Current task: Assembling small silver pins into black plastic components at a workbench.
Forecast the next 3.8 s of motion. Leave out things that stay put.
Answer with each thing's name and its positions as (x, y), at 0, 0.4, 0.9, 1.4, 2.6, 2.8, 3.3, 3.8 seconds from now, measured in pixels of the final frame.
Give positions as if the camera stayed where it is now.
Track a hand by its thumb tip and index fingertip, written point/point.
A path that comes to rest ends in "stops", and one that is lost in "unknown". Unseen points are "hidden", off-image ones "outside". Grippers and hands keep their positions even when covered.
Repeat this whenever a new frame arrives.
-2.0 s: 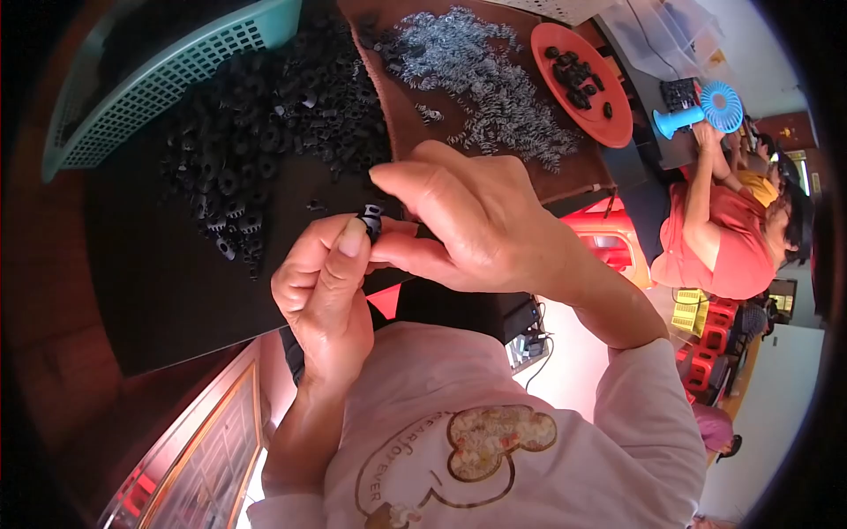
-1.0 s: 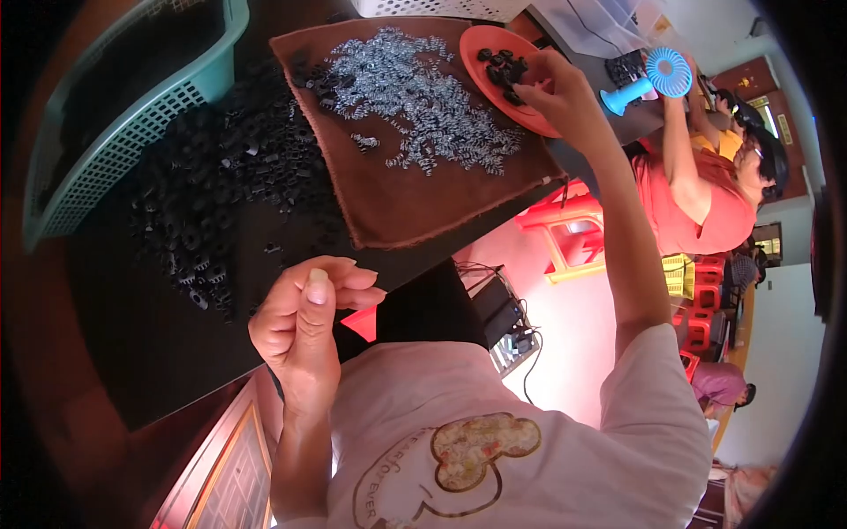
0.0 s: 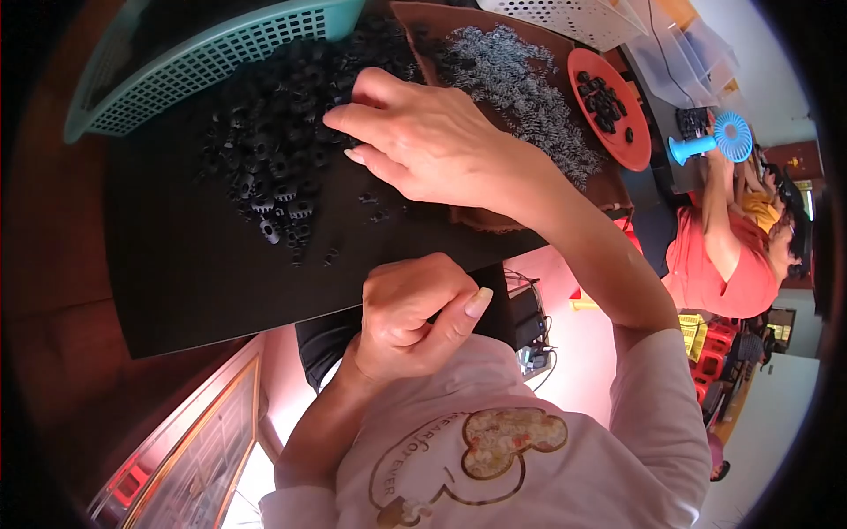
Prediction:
black plastic cord lock housing: hidden hidden (371, 149) (414, 229) (441, 250) (439, 256) (439, 255) (435, 250)
small silver spring: hidden hidden hidden hidden (490, 215) (459, 236) (448, 249) hidden
left hand: (485, 293)/(467, 305) (486, 289)/(468, 301) (473, 278)/(462, 290) (392, 229)/(420, 234) (434, 253)/(448, 254) (425, 253)/(442, 248) (423, 253)/(443, 248) (419, 244)/(438, 253)
right hand: (367, 149)/(368, 141) (373, 148)/(375, 138) (395, 160)/(387, 143) (473, 248)/(453, 210) (513, 213)/(502, 208) (470, 237)/(458, 228) (475, 241)/(474, 242) (467, 268)/(454, 232)

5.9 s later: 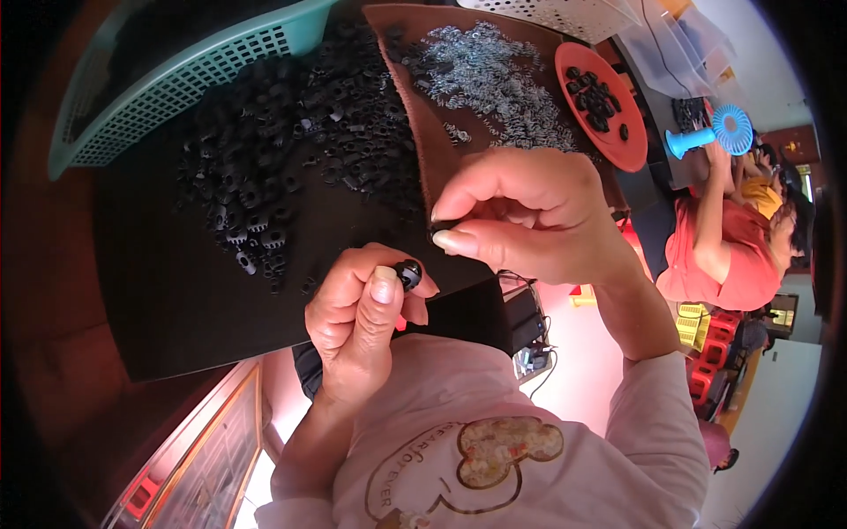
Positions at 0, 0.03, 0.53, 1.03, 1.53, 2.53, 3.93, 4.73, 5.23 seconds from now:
black plastic cord lock housing: (408, 274) (408, 274) (411, 276) (410, 276) (419, 279) (428, 287) (415, 269) (429, 242) (520, 159)
small black plastic plunger: (442, 226) (445, 229) (435, 253) (427, 267) (428, 272) hidden hidden hidden hidden
left hand: (381, 278)/(411, 273) (381, 278)/(410, 271) (387, 274)/(418, 278) (385, 273)/(415, 271) (398, 275)/(416, 269) (411, 268)/(428, 287) (393, 269)/(411, 265) (374, 256)/(416, 236) (376, 255)/(414, 241)
right hand: (450, 234)/(451, 219) (452, 237)/(453, 222) (455, 257)/(447, 248) (460, 267)/(448, 259) (452, 279)/(452, 275) (450, 290)/(437, 267) (416, 274)/(434, 248) (430, 269)/(449, 217) (513, 180)/(530, 143)

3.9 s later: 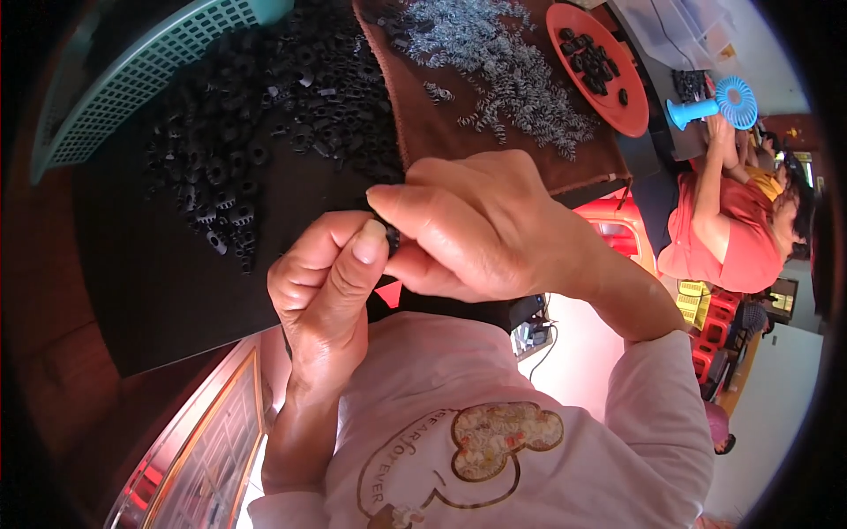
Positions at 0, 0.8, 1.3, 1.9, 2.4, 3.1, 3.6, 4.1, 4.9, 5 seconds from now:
black plastic cord lock housing: (390, 238) (405, 208) (509, 117) (591, 83) hidden hidden hidden hidden hidden hidden
black plastic cord lock housing: hidden hidden hidden hidden hidden hidden (295, 128) (314, 163) (357, 235) (365, 237)
left hand: (364, 239)/(387, 234) (342, 225)/(391, 202) (345, 224)/(390, 208) (353, 230)/(392, 220) (402, 246)/(418, 257) (413, 251)/(427, 261) (405, 247)/(422, 255) (340, 220)/(370, 203) (326, 235)/(359, 224) (339, 241)/(367, 228)
right hand: (394, 245)/(409, 213) (410, 239)/(424, 178) (502, 140)/(519, 99) (599, 64)/(599, 45) (365, 107)/(349, 94) (292, 157)/(290, 145) (326, 139)/(321, 124) (400, 223)/(373, 201) (502, 138)/(497, 120) (532, 129)/(523, 117)

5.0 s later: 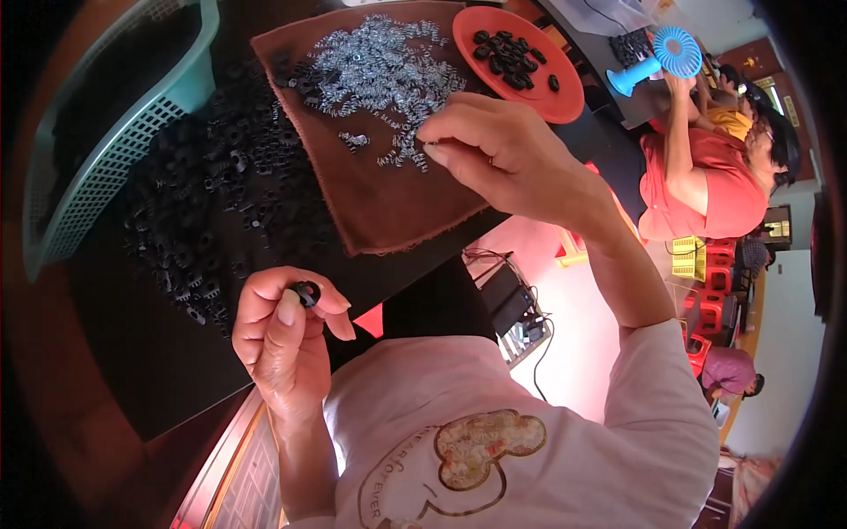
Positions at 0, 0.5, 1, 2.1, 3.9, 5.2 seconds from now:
black plastic cord lock housing: (306, 294) (304, 293) hidden (305, 292) (302, 289) (353, 355)
right hand: (446, 151)/(434, 142) (446, 175)/(421, 159) (464, 169)/(447, 158) (465, 159)/(448, 150) (326, 277)/(306, 269) (302, 266)/(293, 260)

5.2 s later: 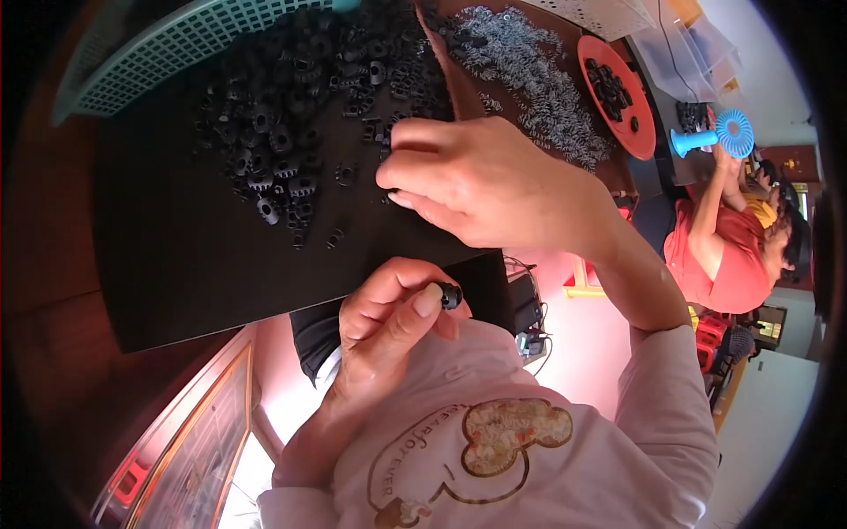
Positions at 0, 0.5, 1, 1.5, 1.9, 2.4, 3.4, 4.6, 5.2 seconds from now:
black plastic cord lock housing: (447, 295) (422, 265) (430, 192) (435, 186) (452, 194) (467, 206) (469, 206) (446, 187) hidden
small black plastic plunger: hidden (402, 173) (463, 166) (456, 175) (472, 185) (480, 202) hidden (449, 175) hidden
left hand: (428, 295)/(448, 288) (396, 264)/(427, 250) (396, 189)/(421, 179) (412, 187)/(431, 172) (433, 193)/(451, 184) (449, 205)/(460, 200) (455, 203)/(466, 200) (417, 200)/(439, 187) (423, 197)/(450, 196)
right hand: (412, 194)/(409, 184) (427, 191)/(436, 170) (473, 182)/(477, 167) (474, 188)/(470, 177) (497, 189)/(491, 181) (500, 205)/(503, 202) (490, 209)/(495, 190) (447, 211)/(471, 138) (625, 119)/(634, 105)

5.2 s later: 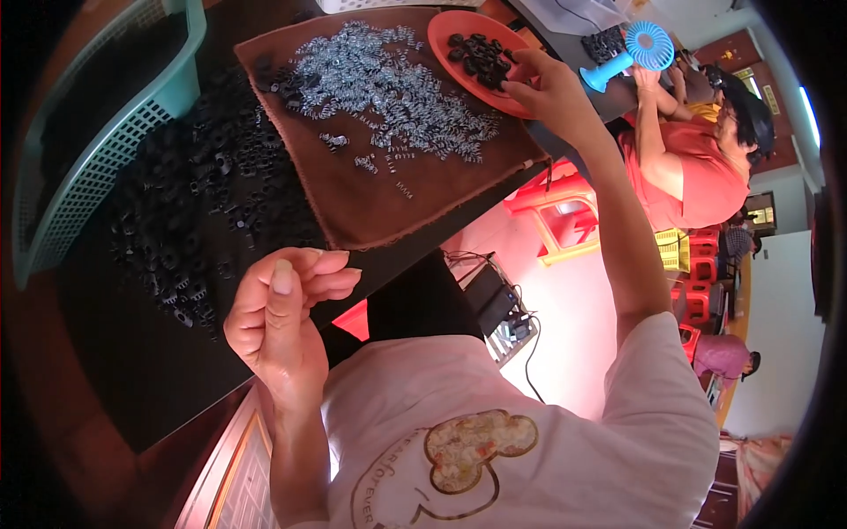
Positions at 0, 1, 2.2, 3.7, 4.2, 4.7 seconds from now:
left hand: (274, 270)/(308, 254) (328, 352)/(318, 356) (245, 283)/(284, 278) (262, 284)/(295, 278) (256, 281)/(285, 260) (252, 281)/(284, 266)
right hand: (509, 80)/(516, 61) (260, 257)/(242, 237) (447, 131)/(442, 121) (437, 165)/(419, 155) (302, 261)/(307, 258) (324, 284)/(283, 269)

